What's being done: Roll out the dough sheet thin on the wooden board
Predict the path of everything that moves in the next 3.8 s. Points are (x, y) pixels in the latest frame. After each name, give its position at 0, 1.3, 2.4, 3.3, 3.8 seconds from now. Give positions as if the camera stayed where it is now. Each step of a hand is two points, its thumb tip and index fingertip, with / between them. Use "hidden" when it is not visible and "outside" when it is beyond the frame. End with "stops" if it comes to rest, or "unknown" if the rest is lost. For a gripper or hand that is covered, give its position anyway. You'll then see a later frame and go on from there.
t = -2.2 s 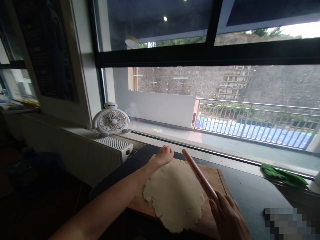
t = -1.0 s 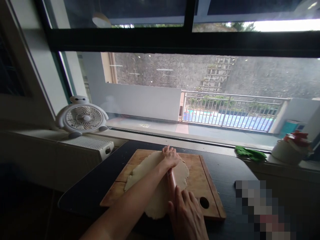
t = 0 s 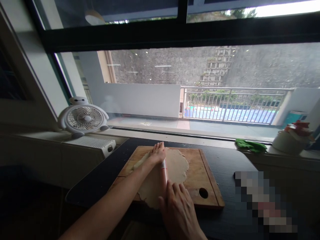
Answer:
pink rolling pin with red label: (164, 175) (164, 172) (169, 173) (164, 170) (189, 159)
left hand: (167, 147)/(165, 143) (168, 147)/(166, 143) (176, 150)/(177, 146) (163, 150)/(161, 143) unknown
right hand: (164, 197)/(166, 183) (161, 198)/(164, 178) (166, 196)/(169, 180) (170, 188)/(164, 171) (197, 171)/(196, 169)

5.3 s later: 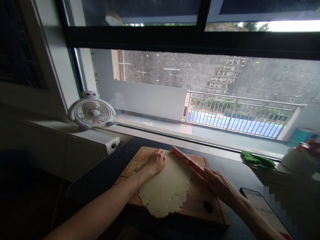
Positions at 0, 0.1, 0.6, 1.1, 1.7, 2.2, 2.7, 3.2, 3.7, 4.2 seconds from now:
pink rolling pin with red label: (190, 164) (190, 166) (185, 169) (176, 172) (171, 175) (170, 175) (177, 171) (180, 164) (179, 163) (177, 165)
left hand: (166, 157)/(165, 157) (166, 157)/(165, 156) (161, 151)/(162, 155) (182, 153)/(183, 151) (177, 153)/(178, 149) unknown
right hand: (207, 179)/(204, 175) (207, 180)/(203, 175) (199, 188)/(193, 177) (173, 194)/(175, 180) (171, 195)/(171, 182) (168, 197)/(171, 185) (188, 192)/(184, 185) (192, 157)/(193, 156) (190, 160)/(192, 156) (191, 164)/(191, 162)

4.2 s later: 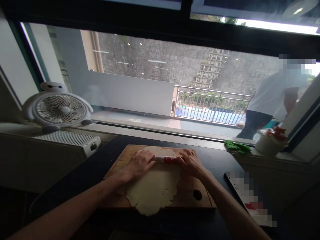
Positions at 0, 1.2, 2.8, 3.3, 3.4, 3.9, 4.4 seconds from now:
pink rolling pin with red label: (166, 160) (168, 159) (173, 165) (167, 165) (171, 166) (177, 156) (187, 155)
left hand: (154, 161)/(155, 155) (161, 142)/(161, 140) unknown
right hand: (179, 157)/(180, 155) (182, 172)/(177, 164) (172, 181)/(175, 176) (170, 182)/(173, 178) (174, 181)/(177, 179) (185, 169)/(184, 168) (195, 168)/(194, 167)

